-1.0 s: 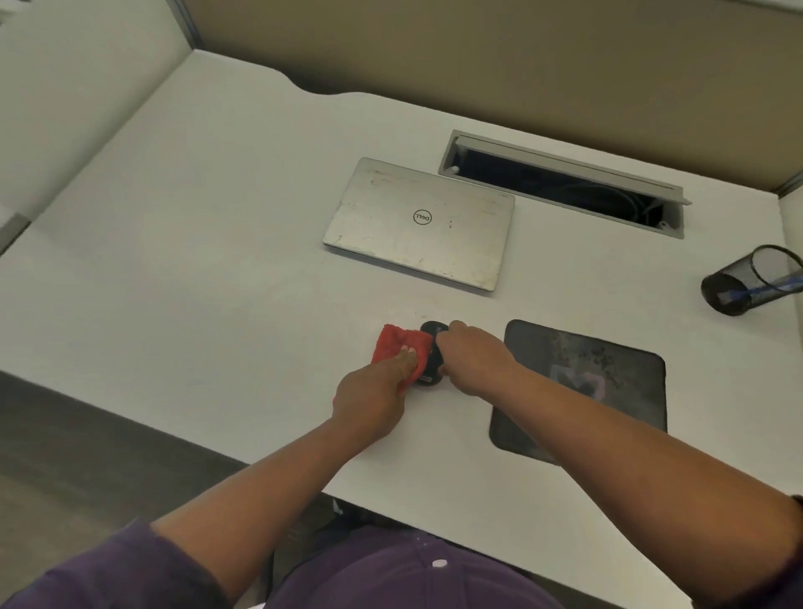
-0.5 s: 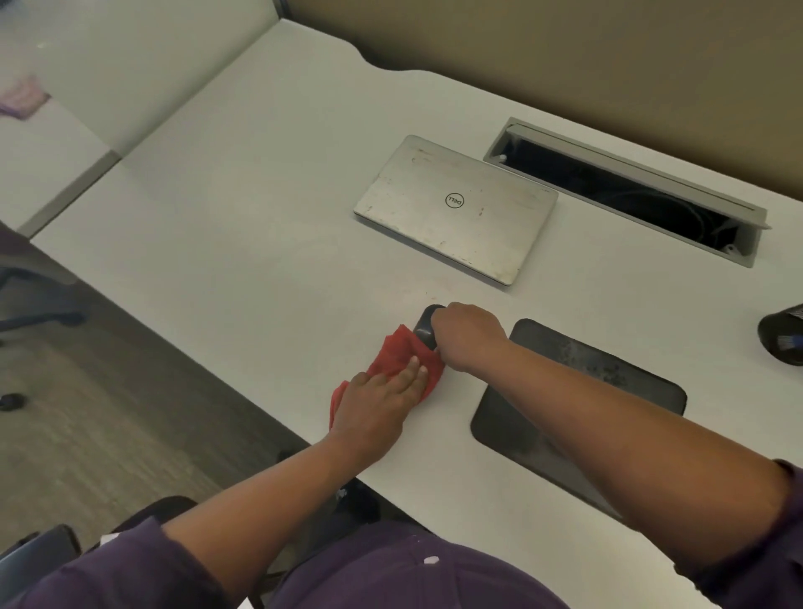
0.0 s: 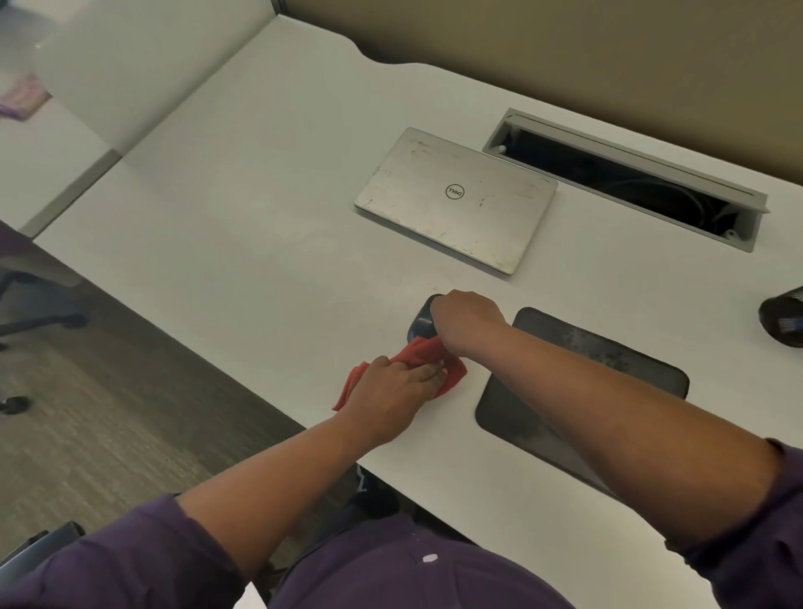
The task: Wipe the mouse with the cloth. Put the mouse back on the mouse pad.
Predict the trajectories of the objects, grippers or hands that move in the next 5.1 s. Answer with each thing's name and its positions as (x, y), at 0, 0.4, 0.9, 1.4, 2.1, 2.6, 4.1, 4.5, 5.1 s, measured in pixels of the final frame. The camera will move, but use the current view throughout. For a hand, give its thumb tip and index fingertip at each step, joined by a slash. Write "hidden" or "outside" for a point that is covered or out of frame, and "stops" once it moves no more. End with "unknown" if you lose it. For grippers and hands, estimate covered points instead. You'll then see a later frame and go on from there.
red cloth: (408, 368) (380, 348) (387, 336) (509, 382) (776, 491) (788, 489) (791, 495) stops
left hand: (408, 402)/(442, 372) (371, 370)/(399, 347) (394, 312)/(406, 291) (526, 356)/(523, 336) (769, 536)/(800, 444) (772, 546)/(795, 457) (633, 400)/(618, 383) (450, 327)/(448, 292) (418, 291)/(436, 306)
right hand: (447, 325)/(445, 323) (465, 331)/(455, 327) (451, 316)/(459, 321) (515, 385)/(541, 354) (802, 502)/outside outside (671, 403)/(657, 410) (496, 348)/(493, 326) (443, 328)/(454, 312)

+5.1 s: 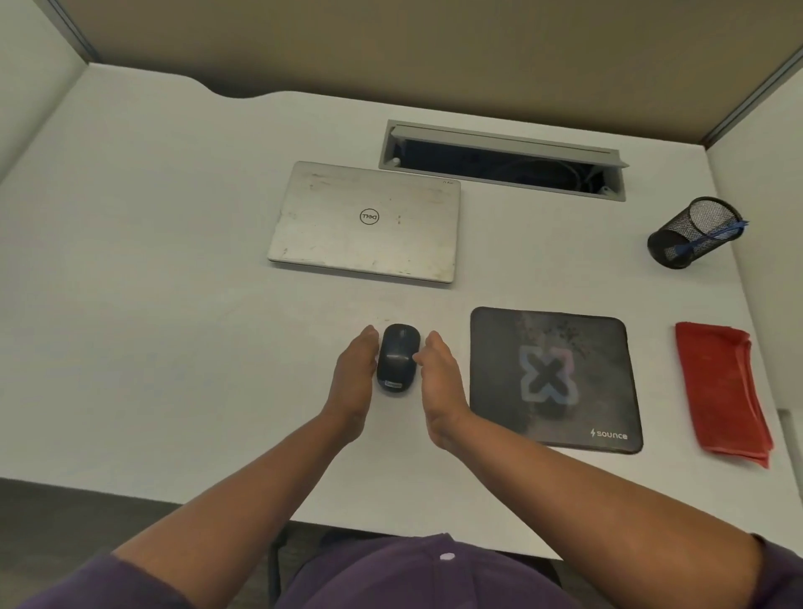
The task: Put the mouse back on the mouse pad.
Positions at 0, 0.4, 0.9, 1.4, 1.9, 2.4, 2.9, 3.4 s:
black computer mouse: (398, 357) (420, 352) (533, 361) (564, 372) (554, 372) stops
left hand: (377, 334)/(399, 342) (408, 330)/(433, 334) (531, 340)/(557, 346) (567, 355)/(584, 358) (472, 361)/(444, 340) (474, 359)/(471, 348) (474, 357)/(473, 347) (492, 328)/(496, 323)
right hand: (413, 361)/(416, 339) (435, 361)/(435, 337) (558, 371)/(539, 343) (587, 376)/(576, 348) (638, 381)/(645, 358) (637, 392)/(635, 382) (636, 389)/(636, 376) (640, 365)/(635, 347)

